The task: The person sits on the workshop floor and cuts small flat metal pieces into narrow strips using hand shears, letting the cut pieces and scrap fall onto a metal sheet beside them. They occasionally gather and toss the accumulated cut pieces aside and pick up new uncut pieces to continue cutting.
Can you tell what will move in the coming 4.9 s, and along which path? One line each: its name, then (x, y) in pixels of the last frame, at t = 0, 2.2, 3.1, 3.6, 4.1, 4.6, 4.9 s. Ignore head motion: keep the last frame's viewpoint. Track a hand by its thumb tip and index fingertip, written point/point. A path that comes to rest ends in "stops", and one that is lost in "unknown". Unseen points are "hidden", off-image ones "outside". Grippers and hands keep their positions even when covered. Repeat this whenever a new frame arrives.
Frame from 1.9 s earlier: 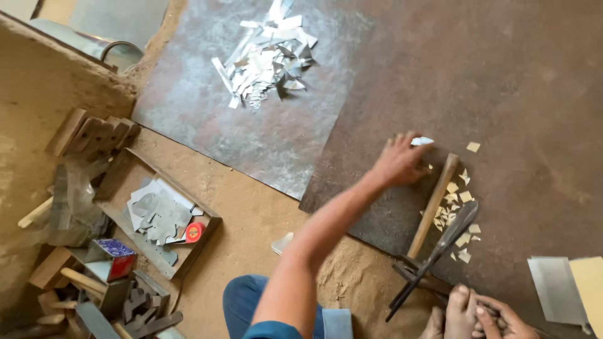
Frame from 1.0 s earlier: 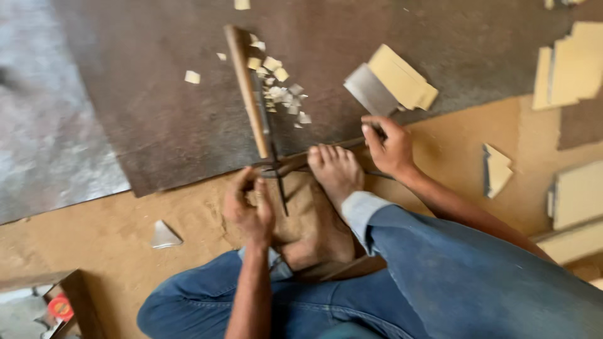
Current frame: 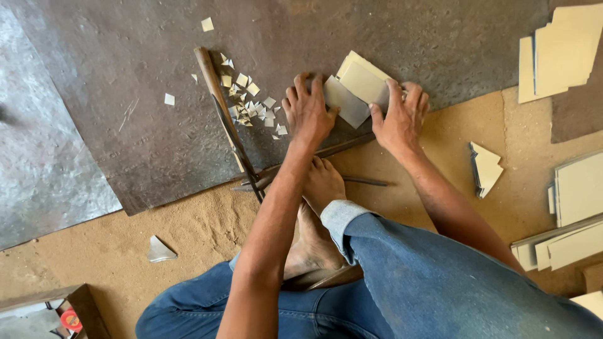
large iron hand shears: (241, 158) (241, 158) (241, 158) (241, 158) (259, 137) (260, 147) (266, 148)
flat grey metal piece: (347, 102) hidden (319, 144) (302, 158) (286, 90) (267, 103) (271, 105)
left hand: (337, 109)/(317, 77) (304, 109)/(305, 103) (292, 144)/(294, 131) (285, 163)/(277, 147) (278, 196)/(275, 200) (278, 202)/(257, 186) (284, 203)/(259, 185)

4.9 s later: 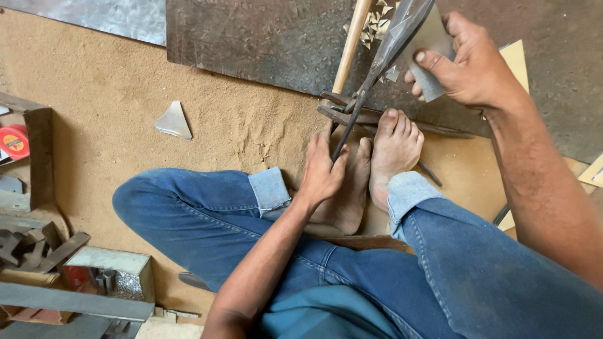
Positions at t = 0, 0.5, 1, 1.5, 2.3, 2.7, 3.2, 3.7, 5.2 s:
flat grey metal piece: (429, 52) (430, 52) (424, 57) (435, 44) (461, 30) (447, 51) (428, 48) hidden (427, 43)
right hand: (416, 55)/(421, 40) (420, 56)/(417, 38) (417, 63)/(415, 47) (432, 56)/(428, 48) (468, 37)/(462, 36) (458, 48)/(452, 47) (457, 28)/(456, 39) unknown

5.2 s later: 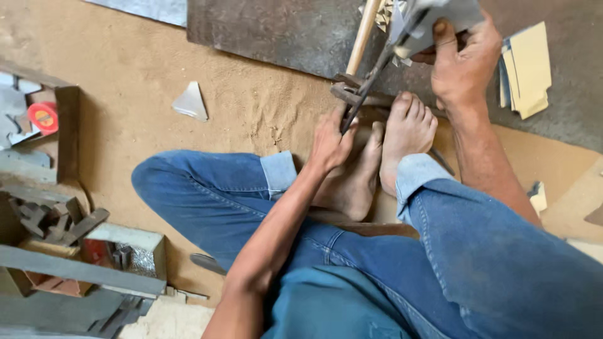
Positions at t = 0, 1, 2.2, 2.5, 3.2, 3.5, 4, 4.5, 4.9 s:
large iron hand shears: (381, 62) (400, 28) (382, 68) (382, 66) (384, 69) (380, 75) (379, 75) (379, 77) (385, 68)
flat grey metal piece: (443, 19) (409, 62) (432, 14) (438, 10) (435, 20) (423, 33) (427, 34) (430, 40) (437, 36)
left hand: (355, 127)/(345, 107) (394, 80)/(390, 59) (350, 139)/(341, 109) (350, 132)/(345, 109) (345, 129)/(344, 113) (353, 142)/(341, 106) (349, 139)/(344, 112) (352, 145)/(341, 108) (354, 146)/(341, 109)
right hand: (440, 19)/(445, 12) (418, 65)/(407, 54) (432, 8)/outside (427, 13)/outside (414, 22)/(433, 12) (407, 41)/(418, 26) (423, 47)/(425, 42) (433, 51)/(439, 55) (447, 51)/(456, 49)

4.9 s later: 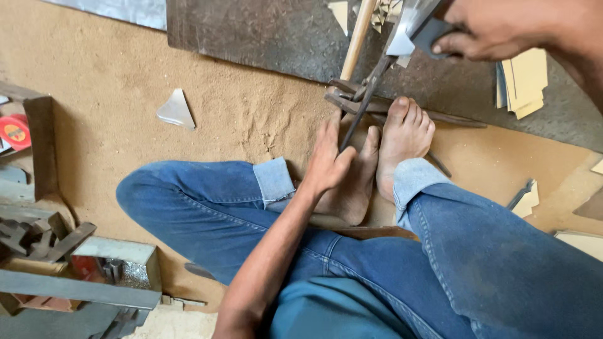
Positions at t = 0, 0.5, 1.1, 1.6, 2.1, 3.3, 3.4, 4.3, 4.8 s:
large iron hand shears: (382, 68) (377, 72) (376, 50) (377, 70) stops
flat grey metal piece: (433, 33) (429, 35) outside (435, 69) (193, 88) (169, 103) (179, 110) stops
flat grey metal piece: hidden hidden hidden hidden hidden hidden (492, 88) (451, 74) (439, 73)
left hand: (350, 149)/(336, 111) (348, 152)/(336, 113) (345, 136)/(333, 99) (422, 115)/(410, 61) (211, 100)/(187, 84) (186, 101)/(138, 88) (204, 109)/(167, 95) (434, 63)/(445, 43) (415, 56)/(421, 46)
right hand: (444, 49)/(453, 46) (443, 45)/(435, 41) (437, 17)/(437, 5) (419, 76)/(417, 75) (396, 101)/(397, 89) (458, 98)/(472, 85) (484, 92)/(508, 80) (466, 98)/(473, 94) (459, 92)/(466, 81)

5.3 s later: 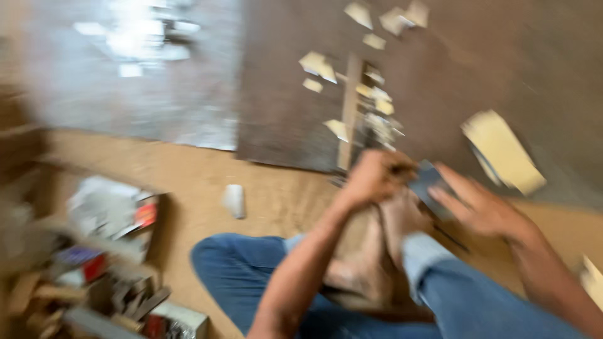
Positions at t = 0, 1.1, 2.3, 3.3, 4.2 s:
large iron hand shears: (366, 141) (367, 149) (376, 164) (378, 169) (379, 164)
flat grey metal piece: (429, 186) (430, 113) (407, 134) (447, 120) (427, 123)
left hand: (411, 176)/(416, 166) (357, 211)/(353, 209) (362, 223)/(352, 193) (365, 223)/(355, 193) (370, 227)/(354, 193)
right hand: (440, 195)/(437, 172) (425, 114)/(426, 105) (398, 136)/(396, 127) (440, 119)/(444, 125) (424, 125)/(423, 131)

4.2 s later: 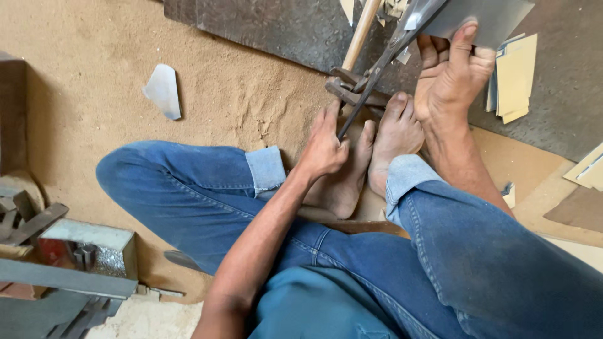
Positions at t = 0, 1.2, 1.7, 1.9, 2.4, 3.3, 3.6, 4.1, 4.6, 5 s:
large iron hand shears: (379, 66) (385, 60) (387, 54) (384, 61) (406, 71) (399, 64) (390, 79) (390, 79) (371, 58) (382, 58)
flat grey metal piece: (476, 21) (458, 12) (458, 11) (451, 15) (442, 60) (494, 47) (494, 67) (483, 70) (479, 8) outside
small triangular metal scrap: hidden hidden hidden hidden hidden (361, 113) (357, 111) (355, 133) hidden hidden
left hand: (346, 141)/(333, 99) (339, 123)/(337, 101) (348, 125)/(336, 103) (349, 132)/(334, 99) (359, 117)/(350, 91) (329, 130)/(329, 122) (360, 141)/(357, 119) (346, 150)/(344, 116) (338, 122)/(325, 111) (341, 137)/(333, 106)
right hand: (473, 23)/(462, 32) outside/(474, 1) (447, 21)/(449, 21) (436, 24)/(441, 24) (442, 64)/(435, 56) (500, 41)/(497, 37) (493, 67)/(490, 66) (483, 74)/(476, 79) (481, 11)/(472, 12) (444, 1)/outside

